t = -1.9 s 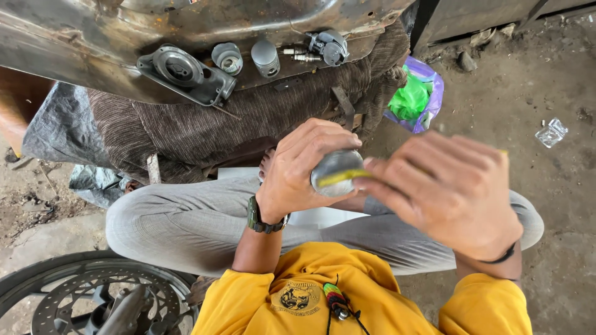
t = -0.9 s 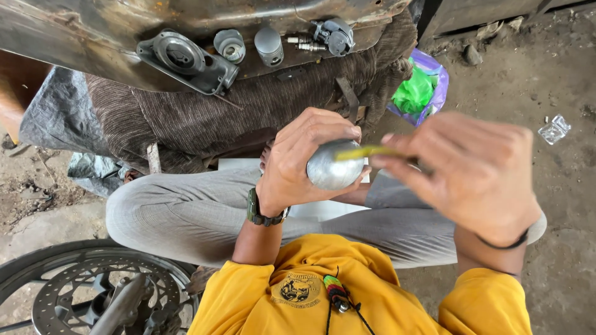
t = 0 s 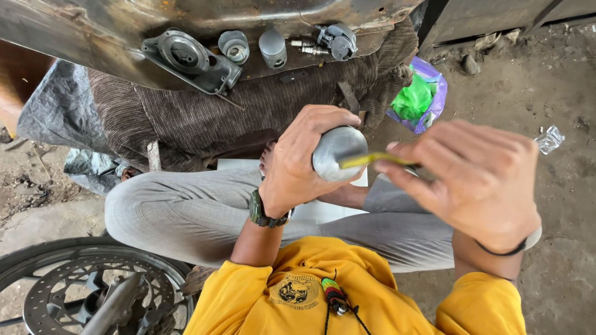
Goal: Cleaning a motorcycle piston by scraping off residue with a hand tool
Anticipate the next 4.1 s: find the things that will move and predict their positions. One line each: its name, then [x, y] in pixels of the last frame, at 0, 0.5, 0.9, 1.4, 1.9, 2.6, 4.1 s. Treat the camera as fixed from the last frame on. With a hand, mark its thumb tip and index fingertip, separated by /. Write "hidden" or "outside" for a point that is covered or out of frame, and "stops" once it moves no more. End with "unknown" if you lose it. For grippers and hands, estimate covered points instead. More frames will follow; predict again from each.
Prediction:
silver domed piston: [339, 154] [340, 149] [341, 152] [345, 153] [353, 164] [353, 162] [357, 165]
yellow-handled wire brush: [424, 161] [414, 163] [455, 130] [418, 156] [458, 137] [430, 162] [445, 168]
left hand: [361, 168]/[354, 121] [368, 153]/[354, 115] [360, 165]/[356, 120] [372, 172]/[361, 127] [372, 173]/[372, 138] [379, 177]/[373, 136] [373, 168]/[373, 134]
right hand: [384, 152]/[410, 159] [363, 160]/[401, 173] [387, 137]/[419, 144] [350, 167]/[382, 172] [377, 140]/[413, 147] [358, 161]/[388, 175] [378, 150]/[411, 167]

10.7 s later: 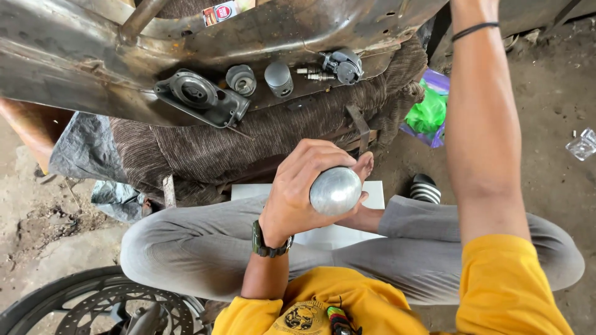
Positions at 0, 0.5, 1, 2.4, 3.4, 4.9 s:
silver domed piston: [335, 191] [333, 190] [341, 178] [360, 194] [346, 185] [351, 195]
yellow-handled wire brush: hidden hidden [491, 44] [407, 174] [436, 140] [445, 170]
left hand: [365, 189]/[352, 162] [363, 189]/[351, 162] [361, 186]/[356, 154] [376, 210]/[377, 174] [366, 194]/[361, 159] [374, 203]/[368, 168]

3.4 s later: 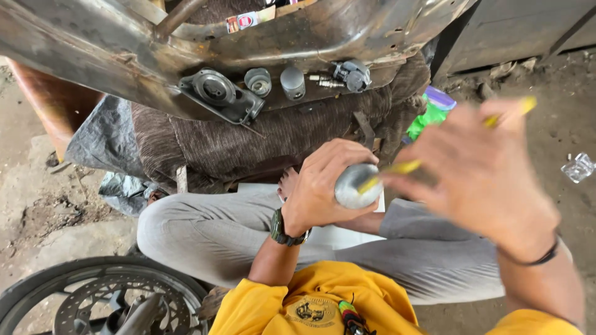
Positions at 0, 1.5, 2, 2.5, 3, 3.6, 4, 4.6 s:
silver domed piston: [357, 186] [361, 196] [363, 196] [363, 194] [369, 197] [371, 196] [368, 196] [364, 197]
yellow-handled wire brush: [445, 147] [453, 176] [450, 182] [448, 192] [446, 208] [449, 201] [431, 214] [445, 200]
left hand: [375, 196]/[373, 162] [382, 206]/[379, 171] [383, 204]/[379, 174] [385, 204]/[382, 171] [385, 208]/[387, 176] [384, 205]/[387, 176] [387, 205]/[385, 176] [384, 208]/[382, 176]
right hand: [379, 172]/[406, 165] [390, 176]/[415, 192] [393, 183]/[413, 196] [390, 186]/[412, 197] [391, 194]/[416, 211] [389, 192]/[413, 211] [386, 198]/[405, 215] [389, 191]/[413, 203]

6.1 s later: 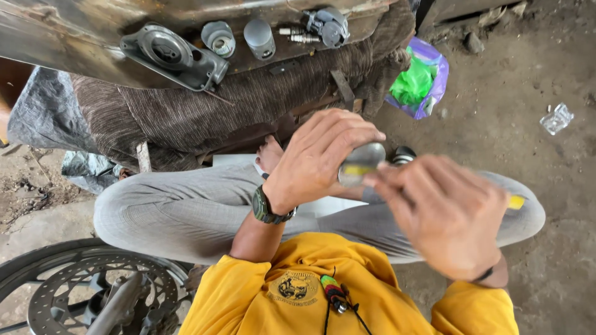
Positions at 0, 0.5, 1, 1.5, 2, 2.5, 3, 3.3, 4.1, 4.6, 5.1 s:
silver domed piston: [359, 164] [359, 162] [358, 160] [359, 160] [359, 164] [357, 163] [360, 159] [357, 161] [360, 162] [367, 160] [406, 140]
yellow-handled wire brush: [432, 185] [441, 176] [442, 170] [447, 169] [444, 176] [440, 179] [455, 142] [453, 144] [442, 149] [462, 130] [492, 112]
left hand: [375, 181]/[378, 136] [371, 166]/[377, 133] [373, 166]/[377, 132] [373, 166]/[377, 132] [372, 178]/[379, 136] [376, 175]/[376, 134] [369, 172]/[375, 123] [370, 169]/[377, 133] [367, 174]/[373, 136] [375, 162]/[381, 131] [417, 108]/[426, 98]
right hand: [381, 165]/[401, 180] [385, 159]/[404, 170] [380, 156]/[401, 171] [384, 155]/[407, 170] [384, 160]/[405, 176] [380, 162]/[402, 176] [389, 132]/[407, 151] [373, 141]/[401, 165] [354, 157]/[393, 164] [374, 142]/[405, 151] [411, 136]/[459, 123]

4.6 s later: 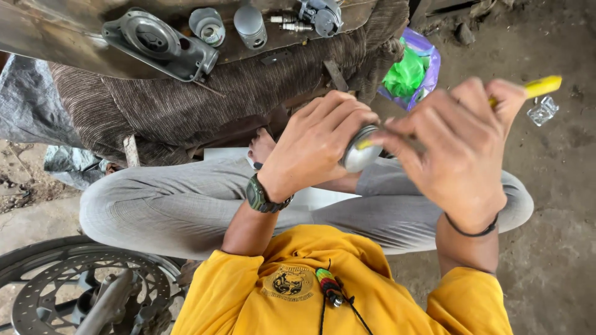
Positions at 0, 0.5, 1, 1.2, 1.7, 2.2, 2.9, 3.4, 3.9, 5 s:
silver domed piston: [359, 147] [399, 126] [394, 121] [383, 123] [374, 138] [374, 136] [374, 138] [369, 133] [368, 134] [369, 137]
yellow-handled wire brush: [456, 114] [486, 96] [497, 90] [497, 94] [470, 115] [464, 124] [469, 119] [426, 159] [429, 165] [431, 165]
left hand: [368, 149]/[374, 117] [411, 92]/[420, 82] [382, 95]/[407, 80] [366, 108]/[392, 89] [368, 131]/[387, 107] [377, 126]/[393, 102] [381, 134]/[396, 103] [381, 131]/[395, 98] stops
right hand: [367, 128]/[399, 137] [404, 122]/[453, 108] [392, 126]/[443, 113] [384, 125]/[438, 120] [370, 142]/[411, 131] [364, 146]/[412, 137] [403, 109]/[433, 117] [393, 136]/[404, 140] stops

